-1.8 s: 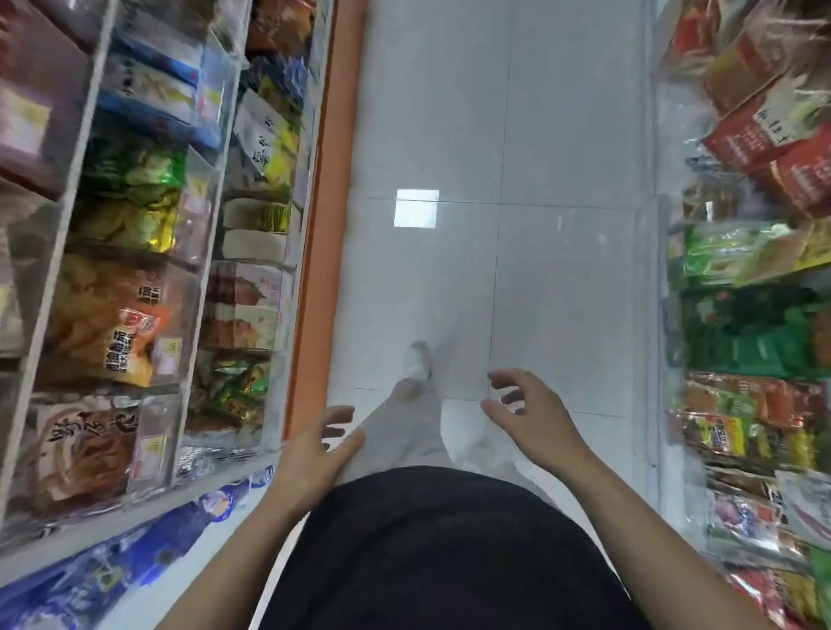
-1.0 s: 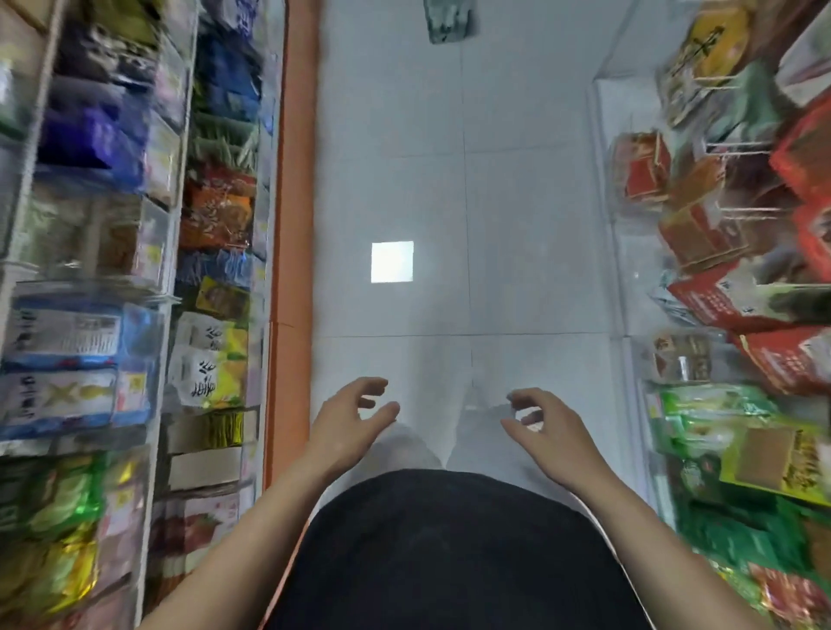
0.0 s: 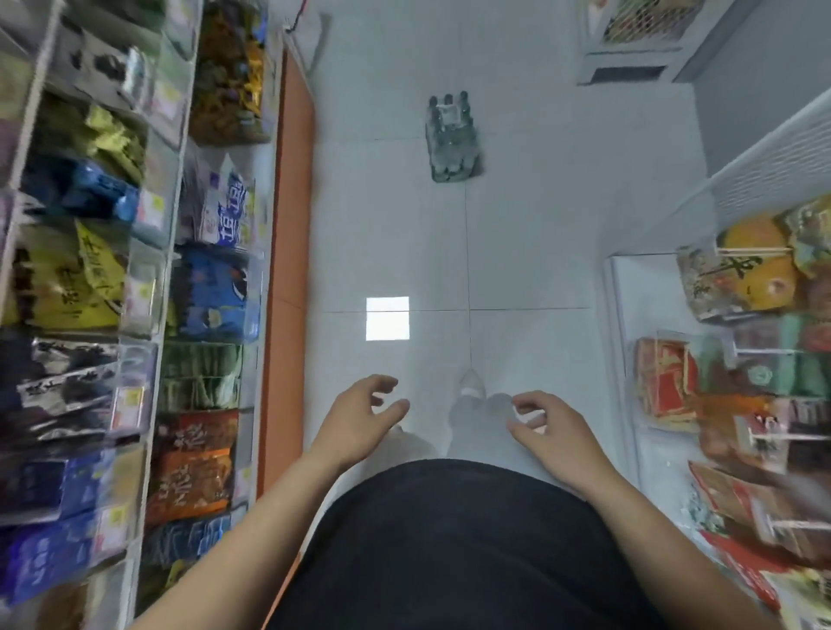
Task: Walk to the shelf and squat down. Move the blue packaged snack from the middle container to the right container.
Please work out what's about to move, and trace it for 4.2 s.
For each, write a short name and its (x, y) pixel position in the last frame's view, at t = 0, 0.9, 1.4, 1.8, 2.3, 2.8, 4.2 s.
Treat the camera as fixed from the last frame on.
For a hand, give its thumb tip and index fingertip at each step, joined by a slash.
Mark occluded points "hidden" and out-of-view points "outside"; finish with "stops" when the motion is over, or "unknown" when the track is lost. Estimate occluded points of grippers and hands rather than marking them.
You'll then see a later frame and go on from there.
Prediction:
left hand: (406, 400)/(398, 380) (380, 23)/(378, 31) outside outside outside (248, 62)/(242, 71) (238, 81)/(225, 83)
right hand: (510, 423)/(510, 403) (459, 66)/(462, 67) outside outside outside (241, 27)/(231, 31) (230, 60)/(222, 61)

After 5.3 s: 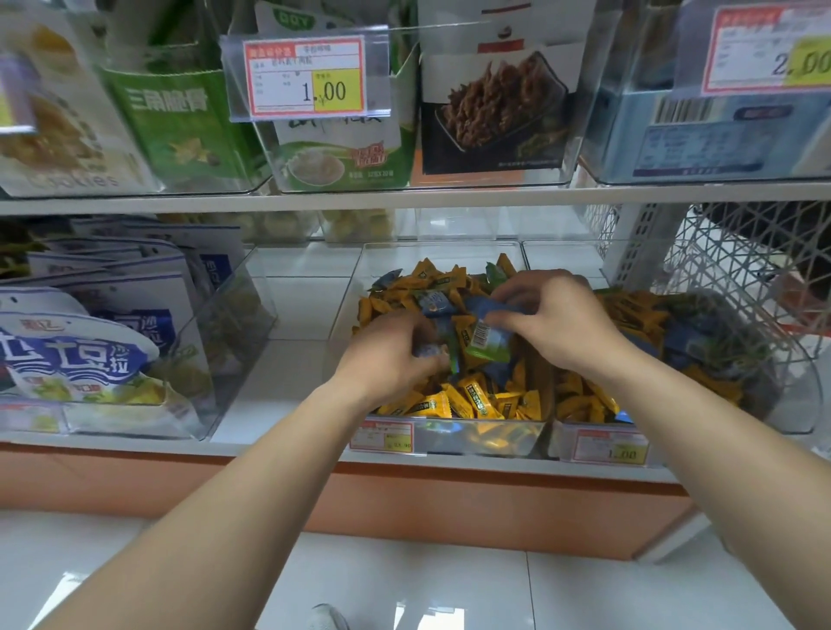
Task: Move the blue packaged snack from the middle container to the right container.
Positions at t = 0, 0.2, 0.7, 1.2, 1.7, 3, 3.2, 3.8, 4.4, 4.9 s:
blue and green snack packet: (487, 333) (474, 325) (416, 314) (326, 299) (320, 305) (289, 361) (289, 359) (353, 339) (607, 345) hidden
blue and green snack packet: (432, 348) (430, 321) hidden hidden hidden hidden hidden hidden hidden hidden
blue and green snack packet: hidden hidden hidden (442, 318) (452, 358) (360, 361) (354, 375) (454, 318) (641, 318) hidden
left hand: (447, 355)/(431, 339) (439, 307)/(425, 289) (445, 319)/(428, 295) (354, 301)/(338, 280) (346, 312)/(334, 290) (320, 365)/(305, 351) (317, 363)/(304, 350) (383, 345)/(364, 323) (623, 351)/(607, 315) (445, 374)/(435, 353)
right hand: (483, 316)/(488, 305) (483, 314)/(481, 301) (439, 302)/(441, 301) (439, 323)/(421, 294) (439, 358)/(438, 321) (343, 383)/(354, 355) (341, 406)/(334, 359) (423, 326)/(445, 300) (616, 323)/(639, 303) (563, 329)/(567, 311)

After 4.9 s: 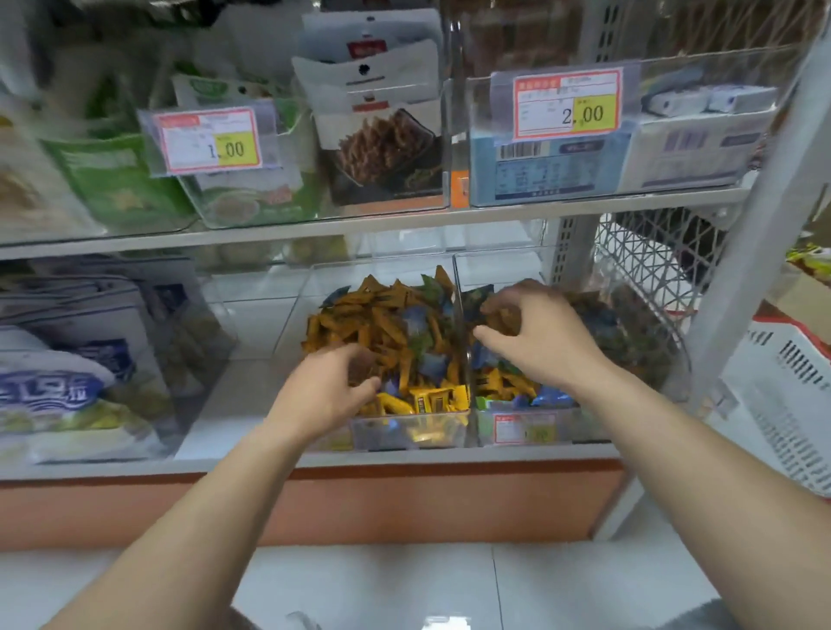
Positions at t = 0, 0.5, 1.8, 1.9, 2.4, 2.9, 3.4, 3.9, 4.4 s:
blue and green snack packet: (417, 325) (417, 325) (434, 333) (433, 328) (440, 322) (508, 353) hidden hidden hidden
blue and green snack packet: (432, 368) (432, 368) (395, 382) (397, 350) (419, 332) hidden hidden hidden hidden
blue and green snack packet: hidden hidden hidden hidden hidden (432, 335) (382, 322) (379, 328) (421, 303)
blue and green snack packet: hidden hidden (424, 288) (424, 288) (424, 288) (424, 288) (428, 293) (429, 280) (439, 306)
left hand: (380, 377)/(373, 359) (352, 392)/(373, 365) (390, 377)/(386, 373) (385, 347)/(382, 343) (399, 316)/(413, 311) (439, 343)/(426, 311) (398, 326)/(390, 325) (392, 320)/(387, 315) (423, 300)/(415, 287)
right hand: (473, 328)/(480, 313) (403, 375)/(412, 361) (412, 349)/(418, 314) (413, 335)/(417, 311) (422, 314)/(428, 305) (497, 335)/(502, 319) (429, 313)/(414, 274) (428, 274)/(433, 274) (440, 282)/(435, 280)

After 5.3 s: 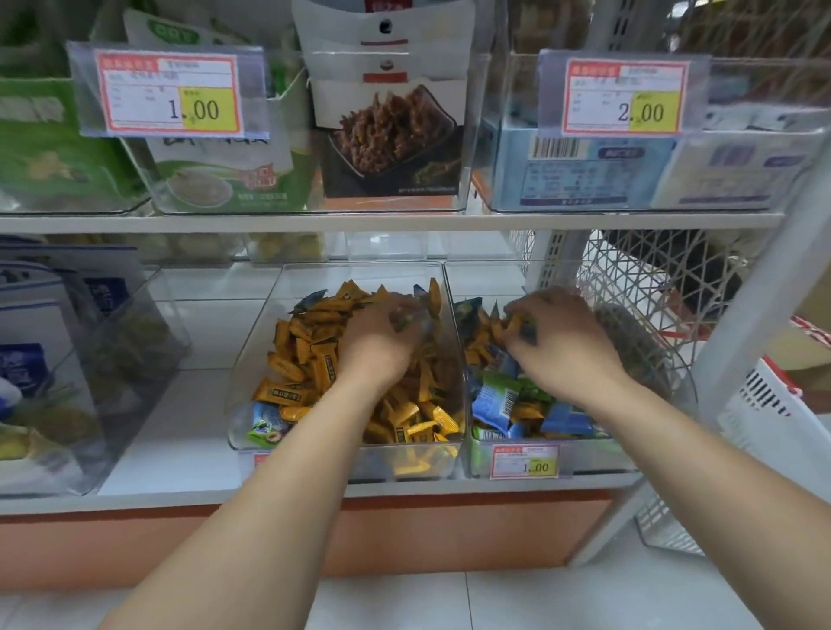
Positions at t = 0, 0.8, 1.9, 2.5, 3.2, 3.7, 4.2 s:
blue and green snack packet: (406, 318) (195, 373) (251, 359) (277, 368) (364, 352) (487, 347) hidden
blue and green snack packet: (266, 423) (266, 426) hidden (365, 441) (409, 352) (514, 332) (531, 365)
left hand: (417, 316)/(420, 303) (207, 364)/(198, 349) (268, 360)/(265, 338) (292, 364)/(285, 346) (386, 362)/(364, 339) (408, 441)/(401, 419) (323, 479)/(320, 434)
right hand: (508, 329)/(506, 309) (258, 438)/(254, 393) (317, 384)/(314, 389) (348, 470)/(347, 431) (380, 340)/(401, 332) (494, 339)/(515, 326) (374, 403)/(365, 376)

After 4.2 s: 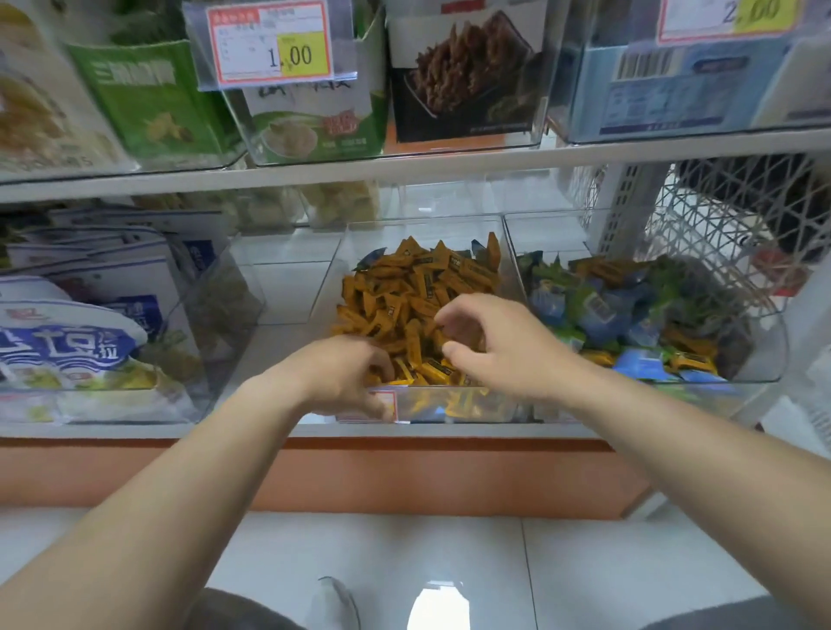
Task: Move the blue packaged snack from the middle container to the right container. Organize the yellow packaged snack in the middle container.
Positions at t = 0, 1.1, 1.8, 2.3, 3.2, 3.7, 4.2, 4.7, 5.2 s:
blue and green snack packet: hidden hidden (428, 408) (428, 405) (550, 302) hidden hidden hidden hidden
blue and green snack packet: hidden hidden hidden hidden hidden hidden (478, 268) (473, 267) (526, 264)
left hand: (395, 415)/(389, 377) (408, 340)/(423, 331) (406, 415)/(422, 368) (410, 415)/(421, 370) (459, 366)/(457, 339) (479, 252)/(469, 232) (473, 321)/(466, 305) (458, 277)/(455, 271) (504, 262)/(504, 251)
right hand: (443, 344)/(433, 320) (443, 426)/(438, 401) (435, 435)/(440, 404) (429, 438)/(432, 403) (548, 303)/(557, 276) (500, 305)/(512, 264) (506, 304)/(510, 258) (504, 306)/(513, 269) (516, 255)/(511, 230)

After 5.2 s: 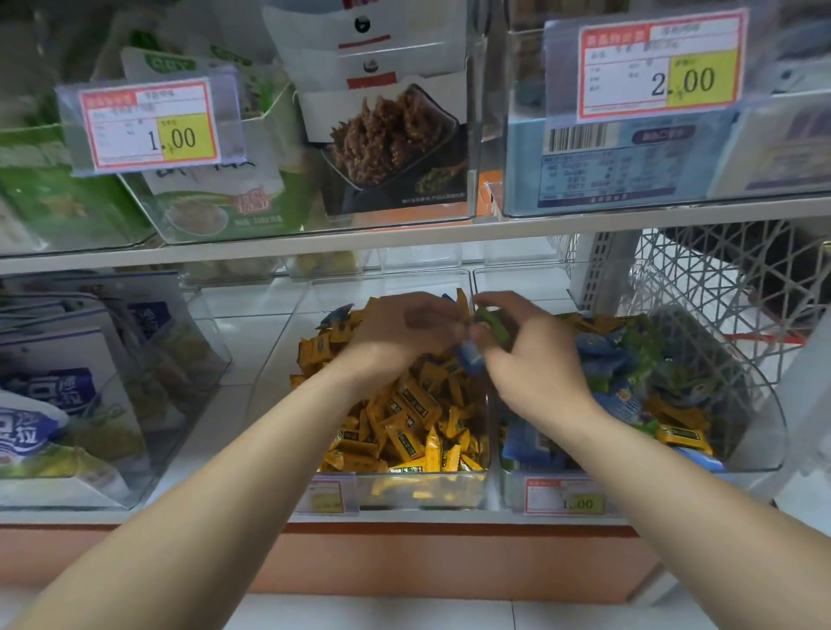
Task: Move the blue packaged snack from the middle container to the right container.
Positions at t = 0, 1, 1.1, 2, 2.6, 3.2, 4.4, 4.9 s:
blue and green snack packet: (483, 335) (522, 341) (523, 340) (530, 333) (527, 342) (529, 322) (554, 324) hidden
blue and green snack packet: (451, 305) (456, 301) (453, 304) (414, 287) (444, 335) (442, 345) (525, 310) hidden
left hand: (463, 330)/(463, 317) (468, 325)/(464, 295) (467, 329)/(463, 305) (431, 306)/(430, 298) (459, 344)/(459, 341) (448, 354)/(441, 334) (453, 360)/(457, 336) (431, 313)/(426, 293)
right hand: (475, 323)/(469, 296) (509, 340)/(503, 322) (509, 340)/(502, 321) (515, 336)/(510, 314) (514, 344)/(504, 325) (518, 318)/(508, 312) (524, 312)/(522, 305) (456, 359)/(474, 331)

